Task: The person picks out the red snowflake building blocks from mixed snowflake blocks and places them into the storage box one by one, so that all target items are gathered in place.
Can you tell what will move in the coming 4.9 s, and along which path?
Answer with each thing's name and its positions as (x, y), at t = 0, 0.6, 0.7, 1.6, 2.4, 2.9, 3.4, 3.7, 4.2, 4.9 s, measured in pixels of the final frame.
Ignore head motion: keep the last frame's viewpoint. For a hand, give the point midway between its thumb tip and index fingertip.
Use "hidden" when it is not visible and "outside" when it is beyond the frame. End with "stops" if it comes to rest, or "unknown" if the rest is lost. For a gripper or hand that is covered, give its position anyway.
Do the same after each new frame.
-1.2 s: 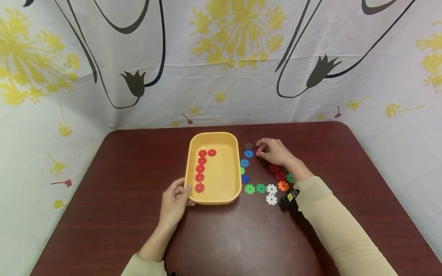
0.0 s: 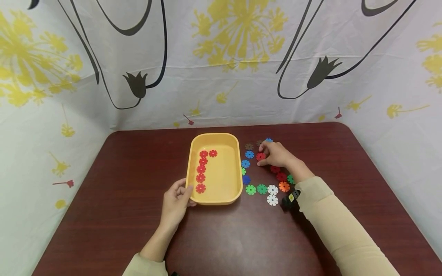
red snowflake block: (261, 157) (259, 152) (260, 152) (252, 142) (239, 142) (227, 144) (217, 144) (213, 147) (209, 151) (212, 158)
right hand: (263, 158) (261, 154) (261, 152) (253, 144) (240, 143) (228, 146) (218, 145) (213, 149) (209, 152) (213, 161)

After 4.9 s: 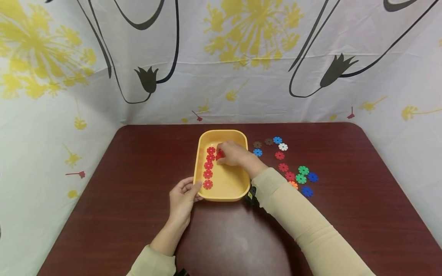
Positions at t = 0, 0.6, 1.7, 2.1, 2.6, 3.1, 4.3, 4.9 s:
red snowflake block: (280, 155) (280, 155) (280, 155) (280, 155) (279, 155) (277, 158) (275, 154) (271, 145)
right hand: (221, 159) (223, 146) (264, 141) (278, 150) (283, 155) (280, 159) (277, 157) (273, 147)

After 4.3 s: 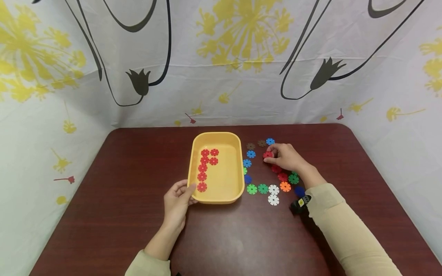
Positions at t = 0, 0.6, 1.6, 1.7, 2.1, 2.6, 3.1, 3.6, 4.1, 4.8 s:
red snowflake block: (268, 156) (264, 147) (248, 146) (247, 146) (241, 148) (232, 149) (225, 149) (217, 153) (213, 156) (210, 160)
right hand: (269, 158) (266, 149) (250, 148) (248, 148) (242, 149) (234, 150) (226, 150) (218, 154) (214, 158) (210, 161)

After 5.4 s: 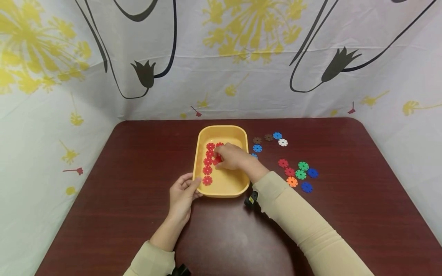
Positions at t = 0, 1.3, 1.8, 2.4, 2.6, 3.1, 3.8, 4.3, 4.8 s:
right hand: (219, 163) (235, 144) (249, 143) (267, 147) (270, 149) (277, 153) (285, 161) (287, 164) (286, 160)

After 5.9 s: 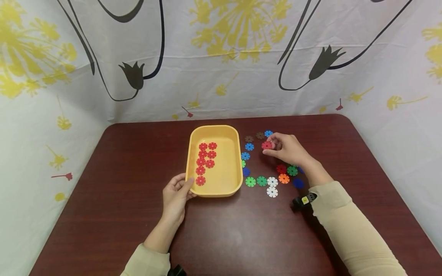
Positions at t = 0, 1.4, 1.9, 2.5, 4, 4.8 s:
red snowflake block: (267, 146) (248, 141) (237, 143) (220, 150) (211, 168) (209, 171)
right hand: (269, 148) (250, 144) (238, 145) (221, 153) (213, 173) (213, 174)

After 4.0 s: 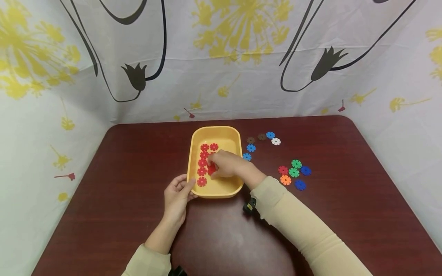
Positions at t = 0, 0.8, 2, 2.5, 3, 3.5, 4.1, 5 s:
red snowflake block: (283, 170) (283, 170) (283, 170) (283, 170) (283, 170) (277, 164) (277, 163) (273, 161)
right hand: (214, 174) (214, 175) (242, 142) (263, 149) (283, 166) (279, 165) (281, 165) (275, 163)

